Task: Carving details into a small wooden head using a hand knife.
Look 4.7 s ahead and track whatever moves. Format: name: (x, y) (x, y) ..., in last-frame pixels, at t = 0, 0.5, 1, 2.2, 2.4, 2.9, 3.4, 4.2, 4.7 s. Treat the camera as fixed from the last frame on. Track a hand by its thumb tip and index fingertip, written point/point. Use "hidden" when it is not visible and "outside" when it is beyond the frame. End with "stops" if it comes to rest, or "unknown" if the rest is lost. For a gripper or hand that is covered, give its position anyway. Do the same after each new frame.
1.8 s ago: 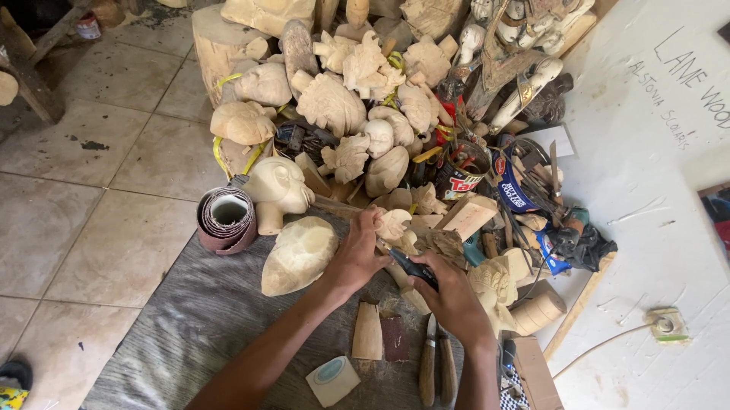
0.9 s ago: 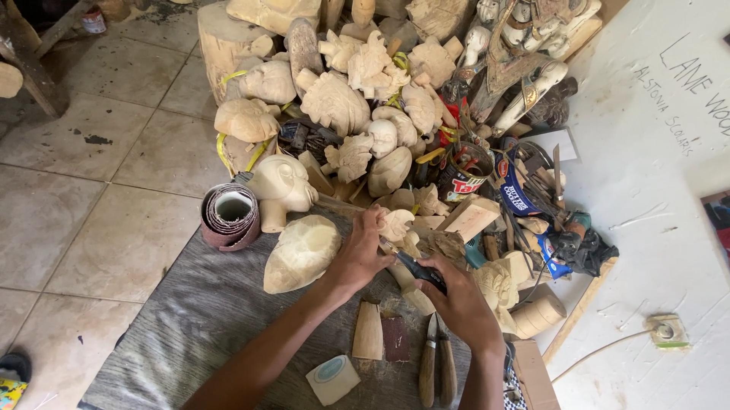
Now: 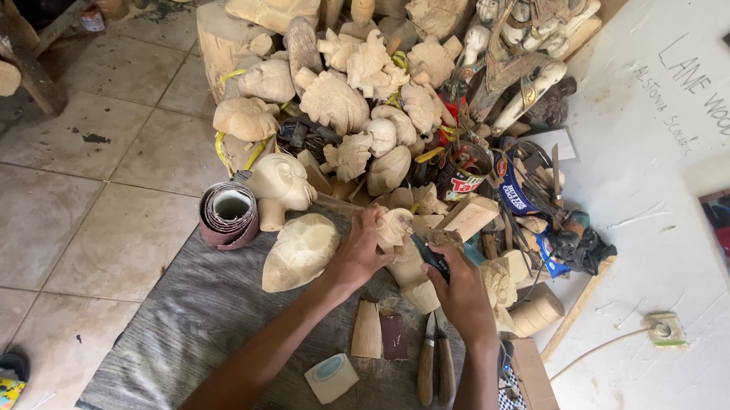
small carved wooden head with headdress: (394, 228) (395, 228) (394, 227) (290, 248) (317, 234) (372, 207) (359, 216) (343, 225) (343, 247)
large rough-cut wooden head: (300, 253) (300, 253) (300, 253) (300, 253) (300, 253) (300, 253) (300, 253) (300, 253) (298, 273)
black rotary carving tool: (430, 256) (438, 261) (448, 255) (455, 256) (443, 257) (422, 260) (438, 264) stops
left hand: (409, 254)/(384, 214) (409, 257)/(385, 212) (401, 256)/(382, 214) (259, 272)/(295, 233) (301, 265)/(325, 233) (348, 222)/(380, 190) (360, 233)/(370, 194) (351, 225)/(331, 204) (351, 243)/(331, 226)
right hand: (424, 266)/(429, 251) (429, 272)/(433, 257) (442, 269)/(449, 249) (448, 271)/(458, 248) (434, 270)/(442, 249) (418, 273)/(422, 250) (428, 280)/(435, 258) (433, 277)/(438, 254) (434, 276)/(440, 254)

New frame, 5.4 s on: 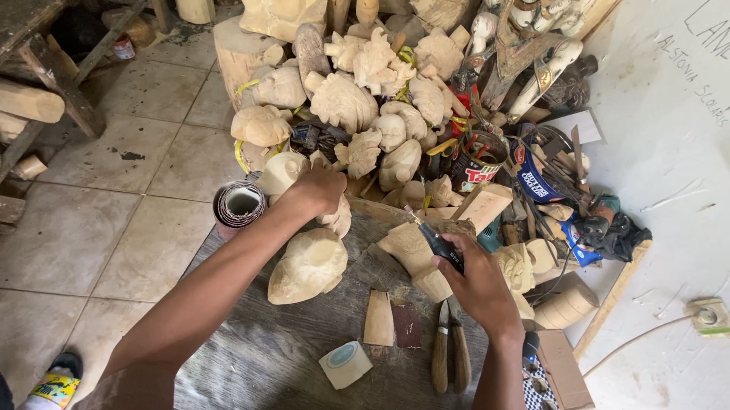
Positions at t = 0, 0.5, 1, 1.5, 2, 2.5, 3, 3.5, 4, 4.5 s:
large rough-cut wooden head: (308, 266) (308, 266) (308, 266) (308, 266) (308, 266) (308, 266) (308, 266) (318, 263) (338, 262) (397, 209)
black rotary carving tool: (441, 246) (441, 246) (443, 247) (442, 247) (441, 246) (442, 246) (443, 246) (440, 248) (441, 244) (466, 228)
left hand: (325, 209)/(330, 195) (330, 218)/(338, 197) (315, 223)/(331, 198) (332, 222)/(336, 196) (337, 218)/(345, 190) (351, 195)/(338, 198) (333, 197)/(326, 188) (322, 303)/(308, 222) (333, 310)/(325, 221) (400, 247)/(385, 177)
right hand: (436, 261)/(442, 240) (435, 262)/(441, 240) (437, 260)/(442, 239) (437, 260)/(443, 238) (436, 261)/(441, 239) (436, 258)/(441, 238) (436, 260)/(443, 239) (430, 259)/(439, 238) (433, 256)/(439, 237) (457, 240)/(470, 216)

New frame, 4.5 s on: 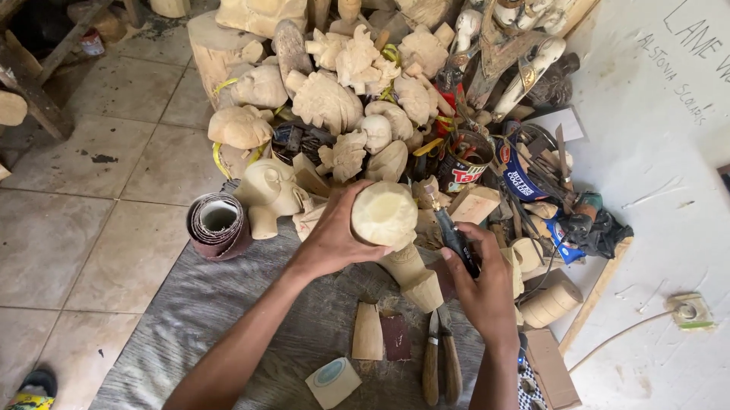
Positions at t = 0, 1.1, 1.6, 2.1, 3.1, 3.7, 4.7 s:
black rotary carving tool: (455, 240) (437, 247) (438, 250) (436, 253) (436, 254) (434, 251) (439, 256)
right hand: (446, 254)/(458, 227) (427, 260)/(431, 236) (427, 262)/(426, 242) (425, 268)/(424, 245) (430, 271)/(425, 241) (422, 266)/(426, 239) (433, 275)/(427, 245)

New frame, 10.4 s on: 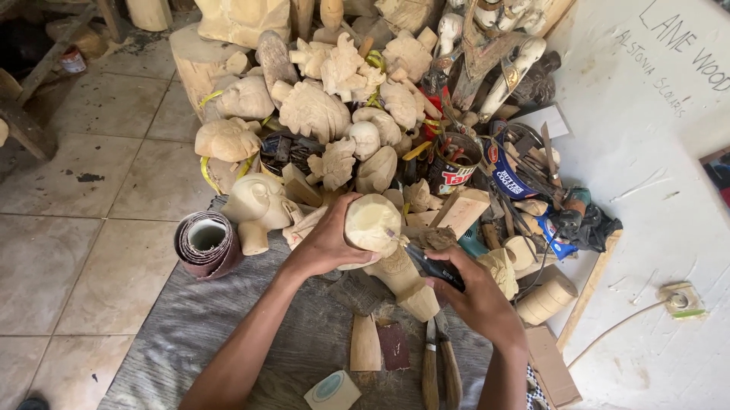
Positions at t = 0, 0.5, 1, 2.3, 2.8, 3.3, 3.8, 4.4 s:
right hand: (426, 284)/(423, 259) (421, 276)/(418, 255) (420, 270)/(421, 248) (424, 279)/(425, 256) (424, 276)/(427, 250) (418, 276)/(419, 254) (412, 277)/(415, 254) (419, 279)/(418, 253)

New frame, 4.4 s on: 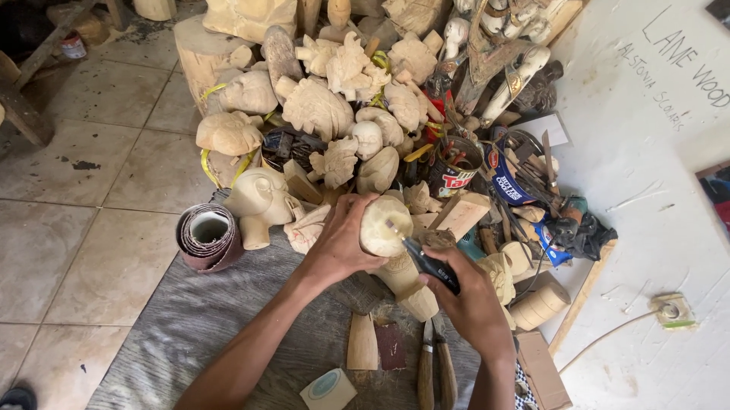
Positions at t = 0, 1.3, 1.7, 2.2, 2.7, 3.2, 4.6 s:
black rotary carving tool: (432, 265) (444, 253) (446, 253) (445, 253) (441, 259) (434, 264) (435, 255)
left hand: (387, 268)/(374, 198) (384, 238)/(373, 201) (377, 232)/(360, 191) (379, 244)/(369, 196) (383, 259)/(374, 200) (395, 262)/(369, 205) (378, 278)/(376, 200)
right hand: (421, 279)/(422, 254) (433, 268)/(442, 243) (433, 266)/(442, 244) (433, 267)/(440, 244) (431, 273)/(436, 251) (424, 278)/(428, 255) (427, 272)/(435, 246)

